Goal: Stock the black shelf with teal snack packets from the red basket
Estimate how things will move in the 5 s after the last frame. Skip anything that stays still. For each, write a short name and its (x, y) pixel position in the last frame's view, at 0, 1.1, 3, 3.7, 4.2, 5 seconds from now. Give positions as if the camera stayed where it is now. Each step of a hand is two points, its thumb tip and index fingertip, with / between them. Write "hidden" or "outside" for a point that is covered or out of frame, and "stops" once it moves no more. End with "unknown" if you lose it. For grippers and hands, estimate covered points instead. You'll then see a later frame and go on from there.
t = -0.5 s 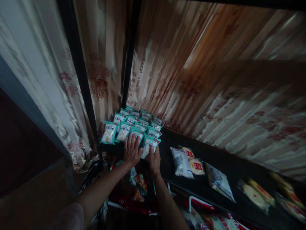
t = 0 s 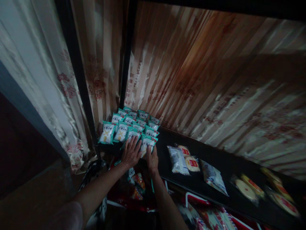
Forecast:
teal snack packet: hidden (128, 176) (131, 169) (128, 182) (127, 186) (128, 188)
left hand: (141, 152)/(142, 141) (130, 213)/(131, 210) (127, 171)/(131, 163) (128, 172)/(130, 169) (127, 172)/(126, 173) (125, 171)/(124, 173)

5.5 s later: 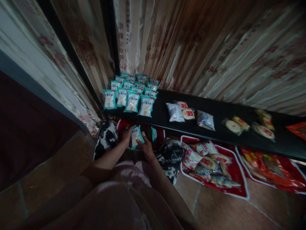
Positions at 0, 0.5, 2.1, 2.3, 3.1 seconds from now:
right hand: (138, 140)/(140, 134) (135, 141)/(139, 134) (134, 150)/(131, 139) (133, 151)/(130, 142) (137, 142)/(137, 137)

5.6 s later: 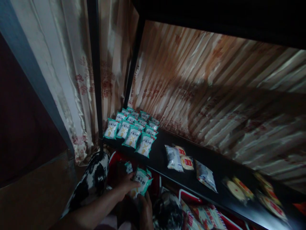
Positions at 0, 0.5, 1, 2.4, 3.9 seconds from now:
teal snack packet: (141, 182) (150, 177) (158, 166) (167, 143) (164, 129)
left hand: (141, 184)/(139, 178) (149, 180)/(145, 174) (156, 168)/(152, 161) (165, 149)/(161, 142) (164, 135)/(164, 134)
right hand: (140, 192)/(139, 186) (148, 184)/(148, 179) (157, 172)/(157, 169) (167, 146)/(167, 146) (165, 131)/(167, 132)

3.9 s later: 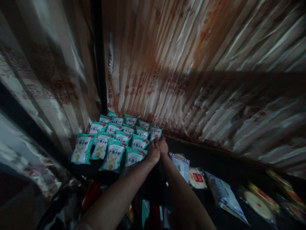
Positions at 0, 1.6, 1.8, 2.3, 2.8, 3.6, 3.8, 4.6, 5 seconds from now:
left hand: (156, 144)/(156, 141) (147, 155)/(154, 145) (110, 152)/(118, 144) (89, 146)/(89, 135) (90, 144)/(90, 134) (91, 144)/(90, 134) (90, 144)/(88, 134) (98, 152)/(96, 141) (99, 150)/(98, 141)
right hand: (157, 137)/(160, 136) (154, 132)/(158, 127) (139, 128)/(142, 122) (102, 126)/(102, 121) (102, 127)/(101, 122) (111, 135)/(109, 131) (109, 137)/(109, 132) (112, 127)/(113, 130) (112, 126)/(112, 126)

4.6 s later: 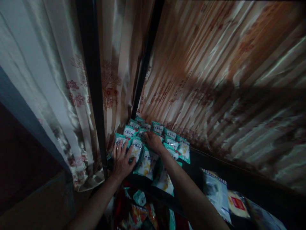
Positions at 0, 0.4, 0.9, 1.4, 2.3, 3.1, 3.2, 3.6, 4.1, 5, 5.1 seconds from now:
teal snack packet: (146, 162) (146, 162) (147, 160) (147, 161) (135, 155) (133, 156) stops
left hand: (134, 156)/(133, 146) (134, 155)/(134, 146) (127, 155)/(125, 143) (123, 154)/(121, 143) (121, 155)/(122, 144) (123, 163)/(125, 154) (121, 161)/(122, 151) (121, 156)/(117, 146) (119, 153)/(115, 143) (120, 151)/(118, 141) (120, 153)/(118, 142)
right hand: (145, 134)/(144, 137) (146, 133)/(144, 133) (144, 165)/(151, 154) (139, 166)/(148, 156) (128, 164)/(135, 153) (128, 166)/(134, 155) (128, 166)/(134, 154) (128, 167)/(134, 156) (128, 167)/(135, 156) (127, 165)/(132, 155) (127, 165)/(132, 155)

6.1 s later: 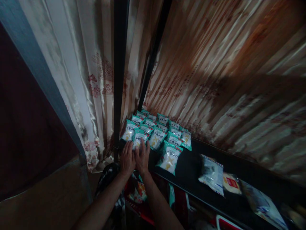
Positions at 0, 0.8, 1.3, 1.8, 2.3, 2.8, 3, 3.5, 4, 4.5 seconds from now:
teal snack packet: (169, 157) (169, 157) (170, 156) (166, 154) (155, 146) stops
left hand: (134, 151)/(133, 143) (137, 150)/(136, 141) (137, 151)/(137, 142) (140, 153)/(138, 142) (140, 152)/(138, 142) (141, 153)/(137, 141) (142, 153)/(137, 141) (142, 153)/(135, 140) (141, 152)/(135, 140) (139, 151)/(135, 140)
right hand: (137, 148)/(141, 140) (156, 157)/(163, 148) (164, 159)/(180, 157) (159, 157)/(173, 154) (150, 149)/(162, 145) (149, 149)/(162, 145) (151, 151)/(163, 146) (168, 150)/(182, 149) (166, 149)/(180, 148) (165, 150)/(178, 149)

